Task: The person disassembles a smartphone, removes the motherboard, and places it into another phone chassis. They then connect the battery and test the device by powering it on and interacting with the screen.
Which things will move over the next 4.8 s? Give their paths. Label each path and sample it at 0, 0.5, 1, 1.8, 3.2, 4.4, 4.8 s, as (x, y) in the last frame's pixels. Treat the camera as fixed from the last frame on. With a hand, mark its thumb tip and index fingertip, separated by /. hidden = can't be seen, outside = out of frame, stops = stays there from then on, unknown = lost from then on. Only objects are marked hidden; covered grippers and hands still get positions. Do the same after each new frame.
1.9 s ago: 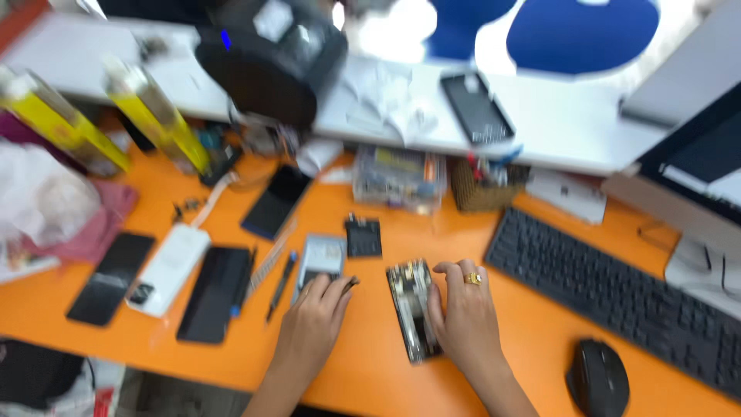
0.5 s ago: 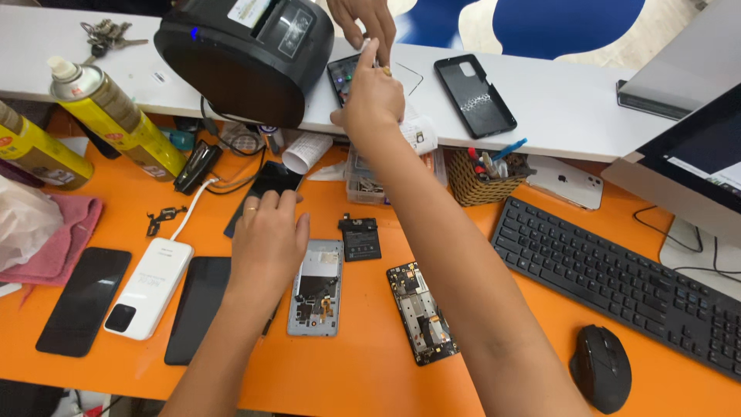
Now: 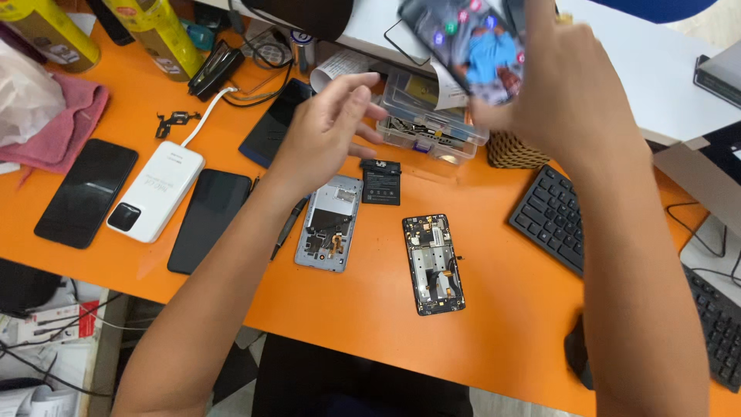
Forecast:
smartphone with portrait wallpaper: (465, 44) (455, 201) (474, 230) (469, 232) (467, 245) (462, 252) (455, 243)
black screwdriver with blue cap: (251, 222) (251, 222) (251, 222) hidden (260, 175) (379, 193) (376, 187)
left hand: (366, 93)/(383, 86) (389, 190)/(424, 190) (376, 256)/(390, 244) (293, 188)/(289, 185) (255, 195)/(255, 183) (392, 194)/(378, 187) (383, 186)/(373, 180)
right hand: (474, 111)/(496, 5) (492, 226)/(524, 131) (529, 202)/(454, 218) (524, 211)/(447, 206) (492, 212)/(434, 224) (496, 216)/(435, 210) (494, 214)/(424, 198)

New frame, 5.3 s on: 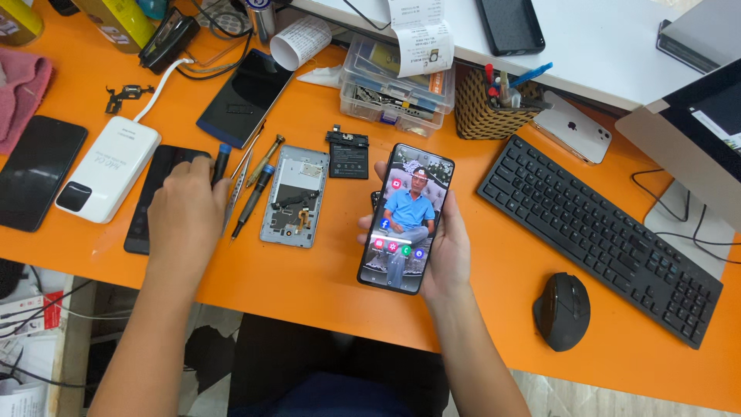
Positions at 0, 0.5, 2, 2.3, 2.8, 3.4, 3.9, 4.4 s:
smartphone with portrait wallpaper: (405, 219) (419, 239) (463, 249) (491, 271) (441, 289) (377, 246) (386, 256) (386, 256)
black screwdriver with blue cap: (220, 166) (228, 192) stops
black SIM tray: hidden hidden (444, 196) (426, 200) (397, 208) (368, 184) (406, 177) hidden
long printed paper receipt: (421, 36) (421, 36) (421, 36) (421, 36) (421, 36) (421, 36) (421, 36) outside
left hand: (222, 180)/(208, 169) (395, 190)/(401, 188) (437, 189)/(437, 203) (380, 226)/(381, 240) (381, 202)/(388, 211) (353, 171)/(352, 182) (395, 166)/(390, 171) (406, 61)/(445, 53)
right hand: (452, 190)/(403, 167) (464, 201)/(410, 196) (510, 224)/(471, 209) (540, 250)/(497, 234) (478, 265)/(459, 242) (361, 254)/(411, 194) (395, 201)/(416, 143) (449, 177)/(426, 159)

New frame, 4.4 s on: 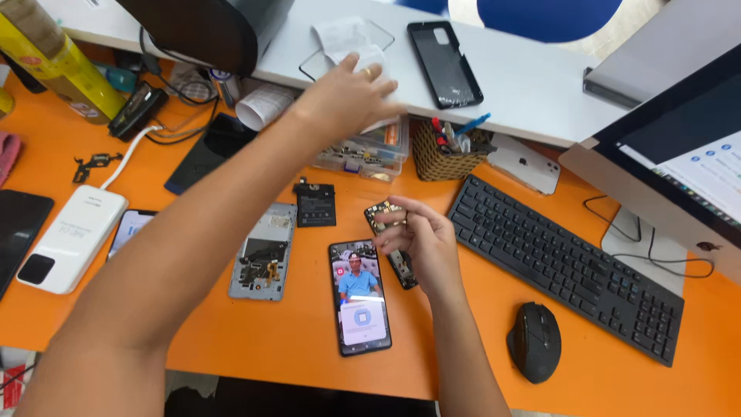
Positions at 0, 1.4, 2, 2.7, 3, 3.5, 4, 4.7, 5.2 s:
black SIM tray: hidden hidden hidden hidden hidden (324, 276) (308, 286) stops
long printed paper receipt: (351, 49) (388, 335) (376, 325) (345, 274) (200, 158) (177, 190) stops
small clear plastic bag with part: hidden (393, 298) (350, 268) (320, 272) (204, 128) (236, 206) (241, 291) (250, 292) (249, 291)
left hand: (363, 115)/(397, 106) (378, 302)/(373, 296) (348, 259)/(351, 269) (318, 262)/(321, 268) (195, 125)/(193, 131) (229, 200)/(223, 196) (235, 284)/(236, 284) (242, 284)/(244, 286) (244, 282)/(248, 287)
right hand: (409, 218)/(386, 202) (388, 309)/(387, 292) (376, 297)/(378, 293) (360, 243)/(360, 232) (383, 229)/(363, 215) (321, 282)/(324, 273) (391, 309)/(360, 309) (395, 263)/(368, 249) (422, 288)/(390, 276)

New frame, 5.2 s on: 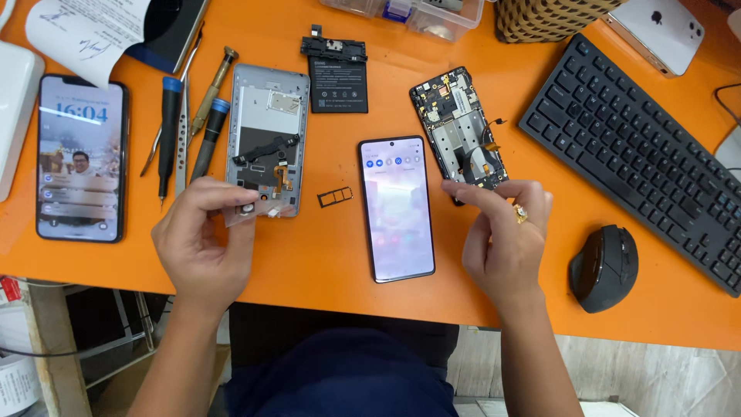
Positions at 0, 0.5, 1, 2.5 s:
right hand: (492, 208)/(452, 191) (453, 198)/(416, 181) (492, 223)/(460, 214) (425, 265)/(453, 235)

